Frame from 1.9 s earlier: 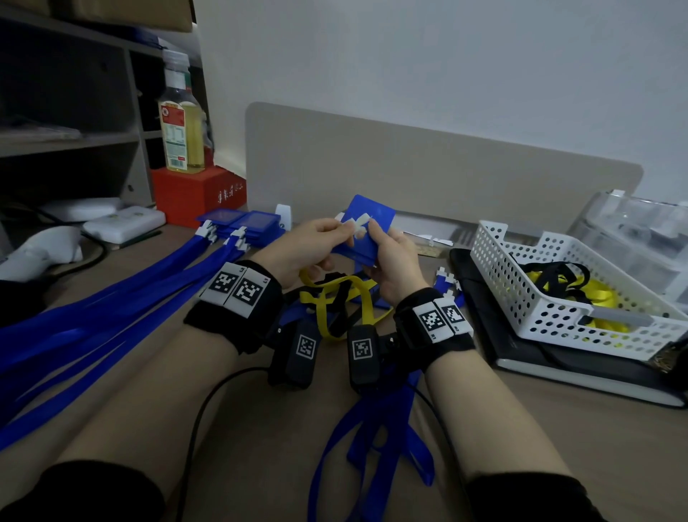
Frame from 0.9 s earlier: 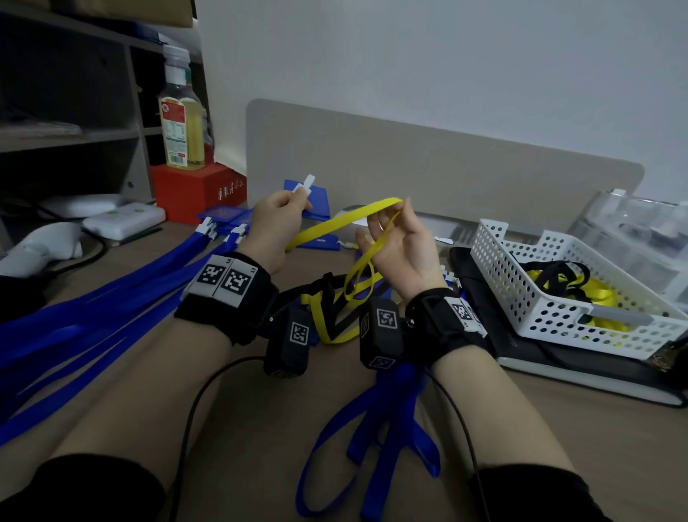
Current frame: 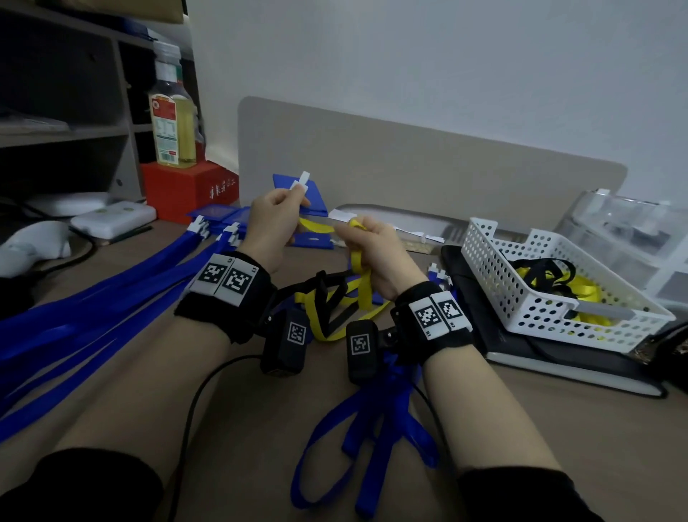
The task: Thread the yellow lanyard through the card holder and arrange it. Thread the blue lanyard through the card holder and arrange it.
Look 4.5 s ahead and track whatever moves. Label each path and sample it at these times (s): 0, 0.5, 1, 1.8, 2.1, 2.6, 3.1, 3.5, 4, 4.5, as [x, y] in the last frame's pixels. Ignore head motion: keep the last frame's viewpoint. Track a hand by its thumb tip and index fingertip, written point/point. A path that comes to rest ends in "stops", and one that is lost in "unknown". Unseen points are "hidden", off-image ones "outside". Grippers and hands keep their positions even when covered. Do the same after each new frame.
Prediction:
plain blue card holder: [303, 196] [351, 205] [389, 212] [400, 222] [410, 227] [421, 226] [404, 234] [398, 236] [378, 251] [354, 246]
yellow lanyard: [357, 253] [485, 235] [531, 271] [534, 277] [536, 279] [552, 283] [570, 288] stops
blue lanyard: [363, 425] [363, 425] [363, 425] [363, 425] [363, 425] [363, 425] [363, 425] [400, 344] [396, 308] [379, 341]
left hand: [301, 183]/[310, 204] [349, 192]/[362, 209] [385, 206]/[398, 216] [398, 220]/[409, 226] [407, 225]/[419, 230] [410, 233]/[420, 218] [394, 237]/[386, 219] [387, 237]/[385, 219] [371, 234]/[383, 236] [355, 232]/[364, 246]
right hand: [337, 229]/[349, 236] [482, 195]/[496, 200] [524, 254]/[531, 257] [509, 247]/[505, 259] [555, 265]/[555, 271] [515, 229]/[506, 219] [429, 274]/[434, 271] [427, 279]/[436, 282] [417, 214]/[414, 215] [370, 235]/[364, 230]

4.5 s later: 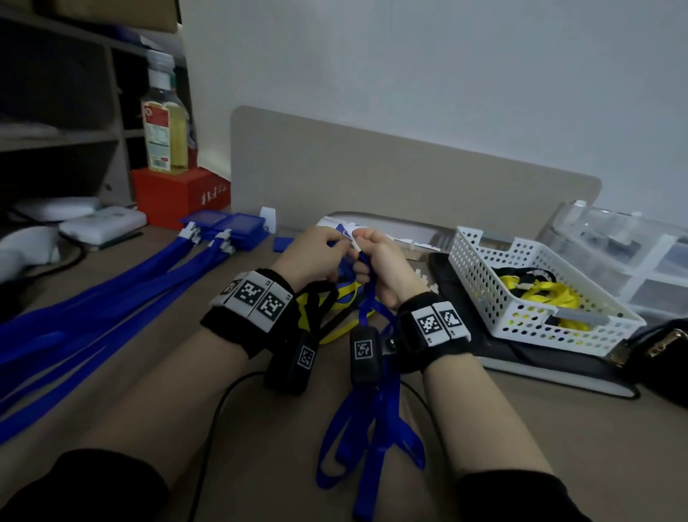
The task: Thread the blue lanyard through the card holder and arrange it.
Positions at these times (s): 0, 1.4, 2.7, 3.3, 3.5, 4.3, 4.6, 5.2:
plain blue card holder: [344, 253] [347, 270] [323, 210] [323, 211] [331, 214] [330, 211] [330, 201] [324, 214]
blue lanyard: [368, 344] [363, 336] [376, 327] [376, 326] [375, 325] [372, 323] stops
left hand: [345, 240]/[354, 253] [339, 226]/[338, 247] [320, 201]/[288, 177] [319, 209]/[326, 214] [320, 208]/[318, 222] [338, 208]/[332, 219] [343, 204]/[336, 217] [341, 218]/[332, 226]
right hand: [359, 242]/[354, 238] [353, 238]/[349, 233] [391, 239]/[392, 239] [375, 239]/[377, 238] [375, 239]/[378, 238] [373, 236]/[375, 235] [371, 230]/[375, 229] [366, 233]/[369, 234]

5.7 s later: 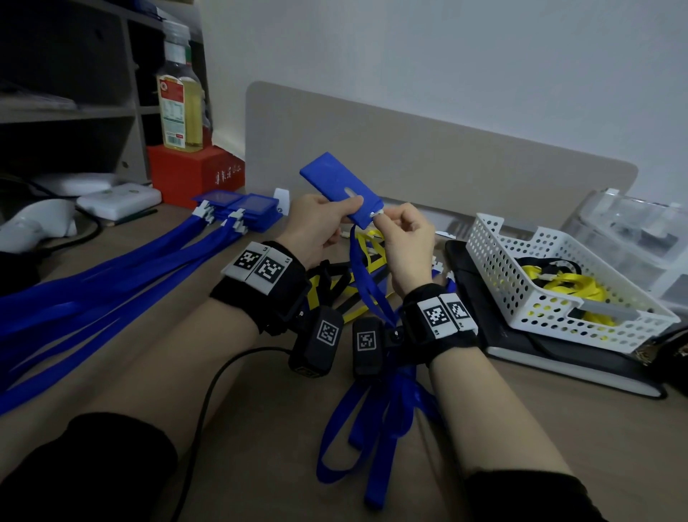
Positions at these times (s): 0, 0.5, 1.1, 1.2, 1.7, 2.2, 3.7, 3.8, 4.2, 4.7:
plain blue card holder: [341, 189] [330, 181] [376, 192] [393, 188] [381, 163] [272, 156] hidden hidden hidden [219, 195]
blue lanyard: [381, 309] [379, 310] [375, 307] [376, 307] [317, 318] [151, 262] [115, 287] [113, 287] [126, 275] [114, 274]
left hand: [359, 197]/[349, 207] [351, 190]/[347, 200] [369, 183]/[377, 219] [379, 191]/[385, 232] [329, 187]/[337, 207] [143, 180]/[150, 203] outside outside [53, 263]/[48, 254] [259, 232]/[253, 242]
right hand: [376, 219]/[378, 223] [370, 210]/[355, 219] [390, 203]/[382, 216] [401, 201]/[389, 212] [388, 171]/[381, 182] [270, 157]/[265, 165] unknown

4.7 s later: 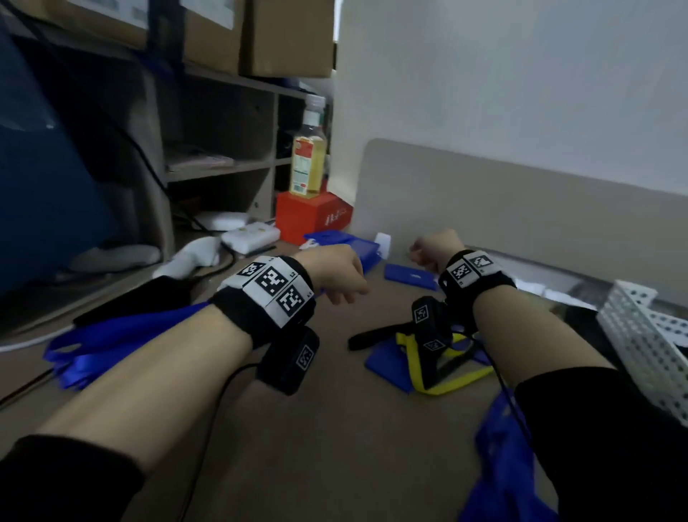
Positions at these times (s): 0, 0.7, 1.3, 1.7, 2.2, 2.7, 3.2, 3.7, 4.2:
blue card holder with tag: hidden [467, 325] [467, 325] [467, 325] [462, 316] [469, 311] [462, 307] [469, 302] [469, 301]
yellow lanyard: [435, 366] [435, 366] [462, 332] [467, 333] [475, 309] [508, 307] [515, 371] [506, 375] [505, 376]
left hand: [369, 285]/[361, 292] [456, 338]/[433, 324] [456, 310]/[440, 316] [460, 298]/[449, 302] [461, 287]/[449, 269] [465, 294]/[468, 269] [474, 281]/[463, 296] [454, 273]/[471, 270] [462, 269]/[468, 275]
right hand: [411, 251]/[413, 255] [504, 315]/[500, 314] [441, 286]/[460, 296] [461, 297]/[461, 280] [471, 268]/[471, 269] [512, 248]/[487, 251] [517, 274]/[499, 293] [494, 282]/[495, 302] [492, 285]/[494, 303]

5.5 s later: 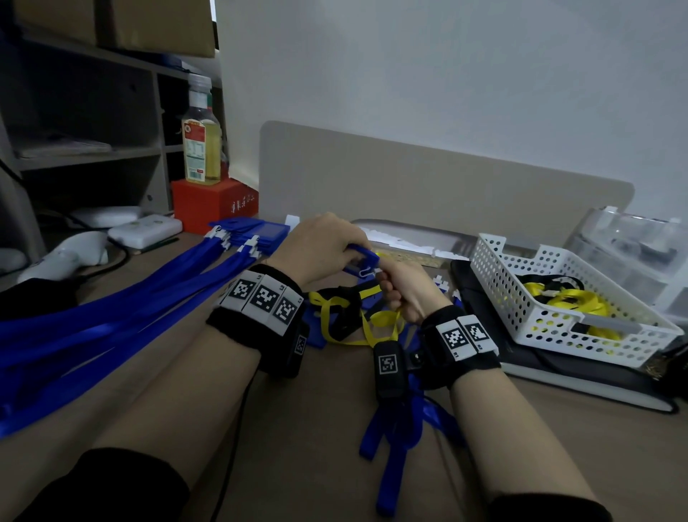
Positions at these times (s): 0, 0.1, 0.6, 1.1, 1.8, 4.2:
blue card holder with tag: [359, 262] [358, 263] [341, 259] [357, 281] [325, 237] [407, 275]
yellow lanyard: [371, 312] [370, 313] [383, 309] [403, 279] [372, 269] [524, 276]
left hand: [360, 245]/[371, 245] [357, 246]/[366, 245] [341, 222]/[339, 239] [387, 252]/[367, 302] [349, 217]/[350, 245] [402, 256]/[410, 261]
right hand: [374, 258]/[381, 275] [371, 259]/[380, 275] [415, 241]/[401, 252] [433, 221]/[420, 222] [385, 231]/[358, 252] [533, 258]/[544, 261]

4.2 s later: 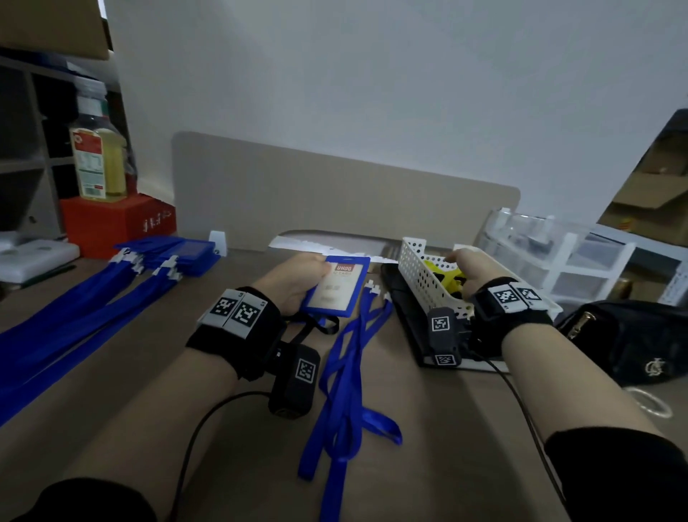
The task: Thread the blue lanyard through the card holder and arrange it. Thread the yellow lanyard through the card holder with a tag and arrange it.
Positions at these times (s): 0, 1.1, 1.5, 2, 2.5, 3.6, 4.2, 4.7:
blue card holder with tag: [337, 285] [324, 275] [315, 281] [287, 282] [282, 294] stops
yellow lanyard: [443, 273] [461, 282] stops
blue lanyard: [346, 393] [357, 376] [357, 367] [343, 343] [333, 350] [341, 369] [343, 365] [345, 362]
left hand: [330, 266]/[338, 270] [319, 252]/[324, 251] [307, 263]/[316, 261] [308, 263]/[308, 269] [296, 251]/[302, 260] [307, 258]/[305, 284] [308, 264]/[303, 290] [308, 265]/[299, 283]
right hand: [447, 257]/[457, 260] [366, 289]/[373, 286] [372, 269]/[366, 273] [340, 255]/[330, 260] [307, 266]/[298, 268] [322, 252]/[308, 247] [322, 257]/[318, 256] [324, 260]/[323, 258]

